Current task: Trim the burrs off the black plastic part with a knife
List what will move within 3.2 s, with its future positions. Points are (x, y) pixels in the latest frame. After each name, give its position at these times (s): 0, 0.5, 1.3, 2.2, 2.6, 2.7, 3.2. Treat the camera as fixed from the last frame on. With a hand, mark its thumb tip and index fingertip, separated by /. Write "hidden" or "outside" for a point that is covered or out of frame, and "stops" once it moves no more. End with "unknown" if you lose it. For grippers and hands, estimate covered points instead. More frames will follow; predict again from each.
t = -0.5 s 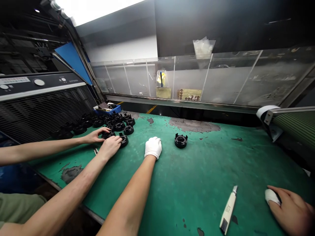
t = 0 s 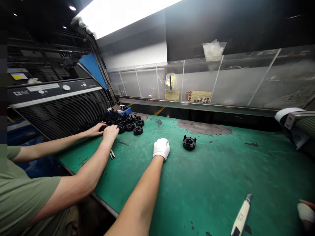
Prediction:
left hand: (168, 145)/(166, 142) (168, 138)/(165, 135) (170, 138)/(169, 140) stops

